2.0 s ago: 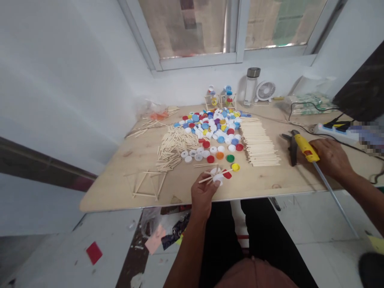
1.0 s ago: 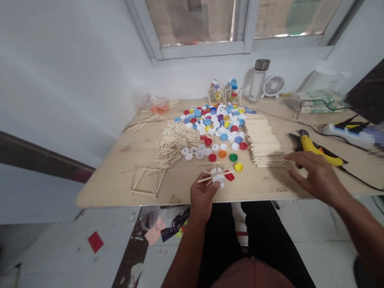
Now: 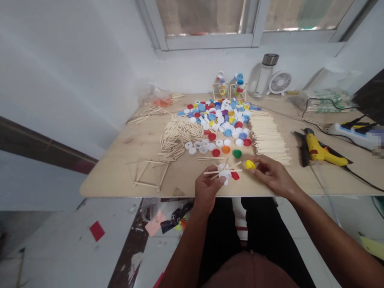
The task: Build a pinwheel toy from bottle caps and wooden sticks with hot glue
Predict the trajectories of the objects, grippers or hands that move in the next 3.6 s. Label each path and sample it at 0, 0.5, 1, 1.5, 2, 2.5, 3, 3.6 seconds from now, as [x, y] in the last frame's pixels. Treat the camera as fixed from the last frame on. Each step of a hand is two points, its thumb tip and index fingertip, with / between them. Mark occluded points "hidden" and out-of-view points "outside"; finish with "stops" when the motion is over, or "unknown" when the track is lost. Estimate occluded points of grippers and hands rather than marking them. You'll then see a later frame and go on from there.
pinwheel with white cap hub and wooden spokes: [224, 171] [225, 172] [226, 172] [227, 173] [231, 177] [234, 180] [229, 179] [219, 172]
yellow bottle cap: [250, 165] [242, 170] [242, 171] [242, 172] [247, 180] [248, 195] [241, 188] [234, 180]
left hand: [226, 178]/[220, 170] [227, 179]/[222, 169] [227, 180]/[222, 169] [228, 180]/[223, 169] [230, 183]/[226, 171] [231, 187]/[229, 172] [229, 188]/[225, 181] [218, 179]/[214, 171]
right hand: [249, 170]/[247, 163] [244, 176]/[238, 169] [243, 177]/[238, 170] [242, 176]/[240, 171] [248, 178]/[243, 167] [236, 188]/[236, 181] [238, 185]/[234, 174] [237, 154]/[239, 151]

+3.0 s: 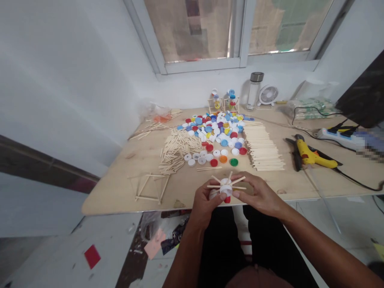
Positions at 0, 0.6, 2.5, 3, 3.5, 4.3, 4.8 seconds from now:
pinwheel with white cap hub and wooden spokes: [226, 186] [216, 181] [222, 182] stops
yellow hot glue gun: [308, 154] [308, 154] hidden [271, 198] [268, 199] stops
yellow bottle cap: [237, 194] [230, 187] [235, 186] stops
green bottle cap: [233, 162] [234, 161] [245, 180] stops
left hand: [227, 195]/[223, 188] [216, 187]/[212, 180] [225, 188]/[220, 184] [228, 190]/[223, 186] stops
right hand: [235, 191]/[230, 181] [234, 163]/[236, 159] unknown

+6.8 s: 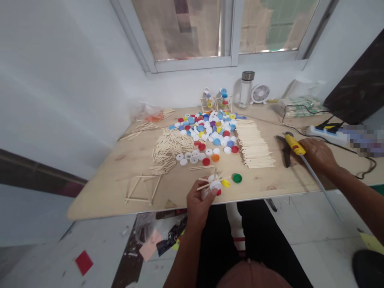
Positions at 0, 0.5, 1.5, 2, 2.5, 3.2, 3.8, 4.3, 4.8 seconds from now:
pinwheel with white cap hub and wooden spokes: [215, 183] [208, 180] [210, 181] [211, 181] [213, 182] [217, 184] stops
green bottle cap: [237, 178] [237, 178] [245, 176] [244, 192] [305, 162] [235, 178] stops
right hand: [295, 152]/[298, 149] [300, 155]/[300, 146] [246, 181]/[243, 173] [249, 198]/[240, 185] [294, 181]/[288, 157] [236, 182]/[231, 173] [234, 184]/[230, 177] [234, 185]/[231, 178] [237, 185]/[233, 168]

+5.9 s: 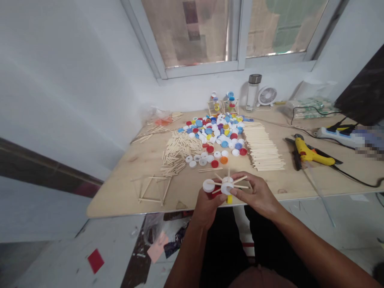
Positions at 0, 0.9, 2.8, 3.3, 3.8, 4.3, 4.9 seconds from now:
pinwheel with white cap hub and wooden spokes: [227, 186] [205, 181] [217, 179] [223, 181] stops
yellow hot glue gun: [308, 153] [308, 153] [306, 150] [290, 186] [270, 189] stops
yellow bottle cap: [230, 199] [213, 191] [223, 190] [228, 192] hidden hidden hidden
green bottle cap: hidden [222, 184] [233, 183] [235, 183] stops
orange bottle cap: [223, 160] [223, 159] [242, 180] stops
left hand: [227, 197]/[224, 184] [204, 185]/[204, 185] [218, 184]/[214, 180] [227, 189]/[220, 182] stops
right hand: [229, 189]/[229, 182] [224, 161]/[222, 160] [308, 158]/[313, 149] [281, 196]/[275, 193] [263, 198]/[263, 196] stops

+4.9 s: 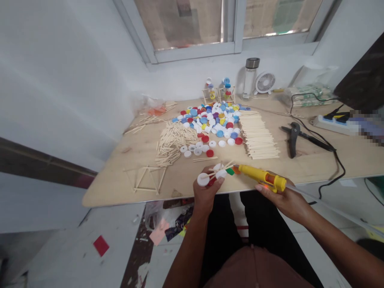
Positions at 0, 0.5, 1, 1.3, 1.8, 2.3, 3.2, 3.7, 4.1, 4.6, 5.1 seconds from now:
yellow hot glue gun: [263, 176] [264, 177] [294, 155] [302, 143] [303, 143] [297, 143] stops
orange bottle cap: [236, 170] [236, 170] [236, 170] [236, 170] [236, 170] [236, 170] [237, 169] [247, 162] [239, 163] [236, 165] [235, 165]
left hand: [223, 179]/[217, 170] [222, 178]/[215, 169] [219, 177]/[213, 171] [220, 177]/[215, 171] [220, 177]/[215, 170] [218, 177]/[212, 173] [216, 175]/[210, 171] [219, 177]/[212, 169] [221, 178]/[215, 170] stops
right hand: [255, 185]/[256, 184] [257, 186]/[258, 185] [284, 162]/[291, 163] [297, 146]/[302, 146] [305, 149]/[303, 144] [301, 149]/[300, 143] [240, 174]/[235, 163] [246, 167]/[242, 160] [240, 169]/[230, 159] [235, 172]/[228, 164] [234, 170]/[230, 165]

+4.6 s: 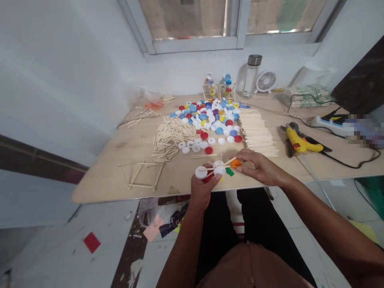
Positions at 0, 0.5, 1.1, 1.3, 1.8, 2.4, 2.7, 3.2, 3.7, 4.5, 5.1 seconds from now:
pinwheel with white cap hub and wooden spokes: [219, 168] [220, 168] [221, 168] [225, 172] [226, 172] [218, 168] [216, 167] [210, 167] stops
yellow bottle cap: [222, 178] [223, 180] [225, 182] [225, 183] hidden hidden hidden hidden hidden hidden [207, 178]
green bottle cap: [230, 171] [230, 171] [231, 172] [234, 178] [232, 186] [222, 183] [220, 181] [215, 178] [215, 178] [216, 178] [218, 176]
orange bottle cap: [236, 163] [235, 163] [236, 164] [241, 168] hidden hidden hidden [225, 171] [225, 171] [226, 171] [227, 169]
white bottle cap: [230, 139] [230, 139] [230, 139] [230, 139] [230, 139] [230, 139] [230, 139] [230, 139] [229, 142] [231, 151] hidden
blue bottle cap: [233, 133] [233, 133] [233, 133] [233, 133] [233, 133] [233, 133] [233, 133] [233, 133] [233, 133] [232, 143] [231, 151]
left hand: [221, 176]/[213, 169] [221, 176]/[214, 170] [221, 177]/[215, 168] [226, 179]/[221, 169] [225, 182]/[220, 165] [221, 177]/[216, 168] [218, 175]/[215, 166] [210, 172]/[205, 166] [210, 171]/[206, 167] [210, 170]/[207, 167] [211, 168]/[208, 167]
right hand: [236, 170]/[228, 162] [234, 168]/[230, 163] [238, 168]/[233, 155] [234, 173]/[230, 162] [227, 177]/[229, 173] [219, 172]/[222, 170] [216, 171]/[219, 168] [238, 142]/[236, 139] [231, 145]/[231, 148] [232, 133]/[234, 132] [235, 151]/[233, 151]

